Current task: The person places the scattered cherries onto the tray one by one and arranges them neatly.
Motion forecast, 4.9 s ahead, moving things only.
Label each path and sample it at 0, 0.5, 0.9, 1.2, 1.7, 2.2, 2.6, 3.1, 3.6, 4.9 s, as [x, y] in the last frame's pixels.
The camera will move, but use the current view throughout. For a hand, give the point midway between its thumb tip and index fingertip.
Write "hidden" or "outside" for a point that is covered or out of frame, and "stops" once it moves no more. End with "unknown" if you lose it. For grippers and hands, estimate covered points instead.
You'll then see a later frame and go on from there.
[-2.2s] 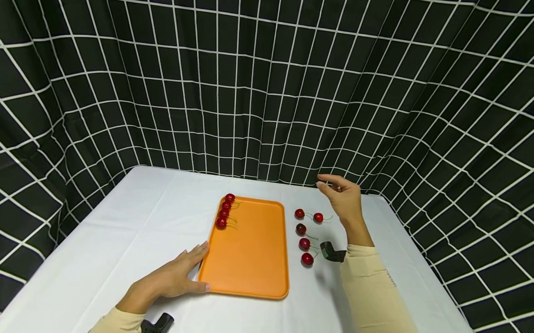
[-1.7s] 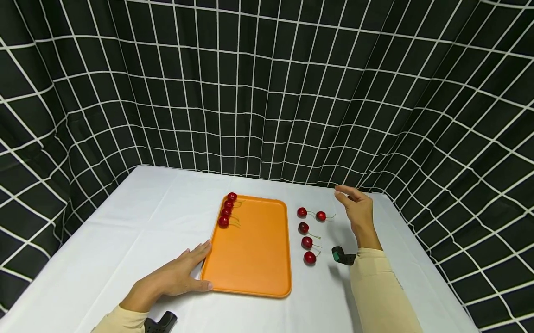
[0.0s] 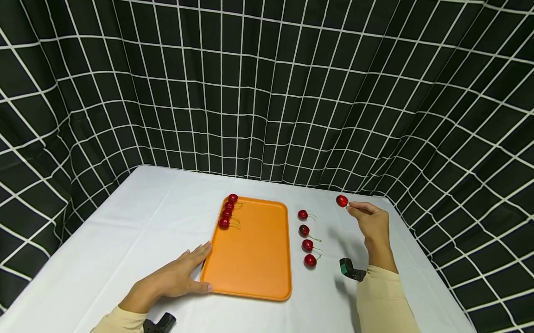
bright red cherry: [342, 201] [336, 196] [308, 190] [291, 188] [266, 189] [244, 193] [222, 212] [220, 225] [220, 231] [220, 235]
right hand: [354, 205] [349, 201] [323, 194] [306, 192] [281, 193] [257, 198] [236, 214] [232, 227] [233, 232] [240, 212]

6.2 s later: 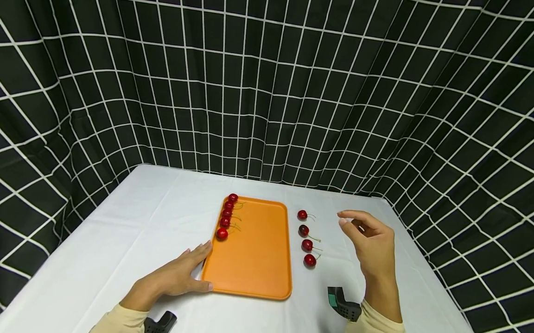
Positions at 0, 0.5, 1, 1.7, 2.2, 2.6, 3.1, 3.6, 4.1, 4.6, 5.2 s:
red cherry: [307, 245] [307, 245] [307, 245] [309, 245] [315, 239] [296, 229] [256, 224] [230, 237] [222, 243] stops
right hand: [347, 217] [333, 238] [325, 251] [325, 255] [332, 243] [316, 234] [275, 228] [247, 240] [237, 247] [233, 246] [231, 247]

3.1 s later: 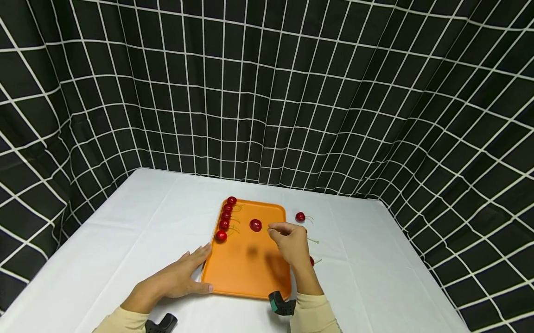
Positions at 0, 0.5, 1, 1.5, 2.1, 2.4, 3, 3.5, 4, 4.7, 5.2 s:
red cherry: [255, 225] [230, 238] [222, 244] stops
red cherry: [312, 262] [312, 262] [312, 262] [312, 262] [312, 262] [312, 262] [312, 262] [312, 262] [312, 262] [309, 260] [312, 251]
right hand: [274, 229] [247, 241] [237, 249] [232, 248] [231, 249] [241, 242] [312, 221] [326, 246] [325, 259] [322, 265] [322, 260]

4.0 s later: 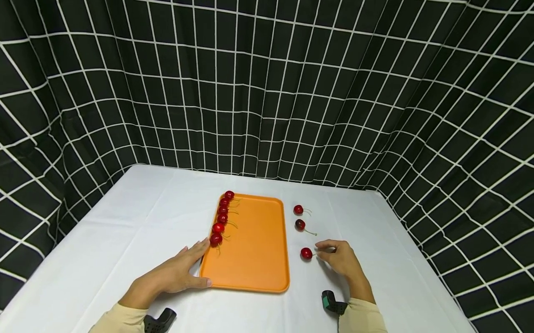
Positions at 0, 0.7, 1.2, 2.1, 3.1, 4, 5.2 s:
red cherry: [306, 253] [306, 253] [309, 244] [217, 232] [212, 251] stops
right hand: [322, 252] [320, 258] [320, 252] [232, 238] [229, 255] [231, 248] [313, 213]

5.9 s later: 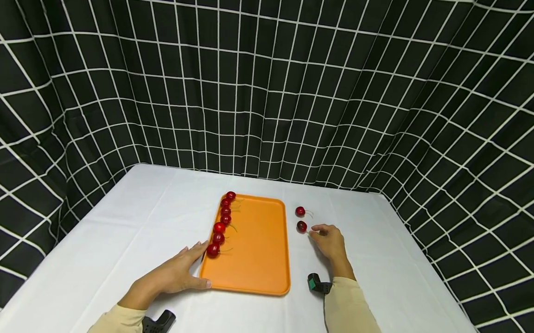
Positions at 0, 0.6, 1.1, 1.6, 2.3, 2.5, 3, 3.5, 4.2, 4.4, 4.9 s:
dark red cherry: [301, 226] [302, 226] [306, 220] [307, 211] [287, 207] [275, 211] [235, 232] [209, 261] [208, 262] [209, 263] [213, 263]
right hand: [316, 231] [318, 237] [320, 232] [321, 222] [305, 218] [294, 220] [256, 239] [229, 263] [227, 264] [225, 265] [230, 261]

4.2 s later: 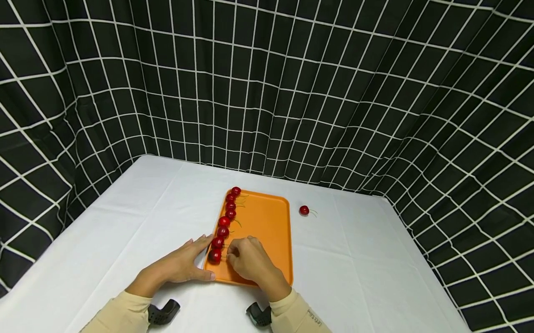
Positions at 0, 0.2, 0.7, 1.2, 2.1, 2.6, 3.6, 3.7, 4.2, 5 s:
red cherry: [304, 210] [304, 210] [304, 210] [304, 210] [304, 210] [304, 210] [306, 211] [306, 211] [304, 213] [255, 231]
right hand: [233, 258] [231, 260] [236, 256] [286, 205] [323, 191] [317, 205] [318, 212] [318, 211] [316, 214] [269, 233]

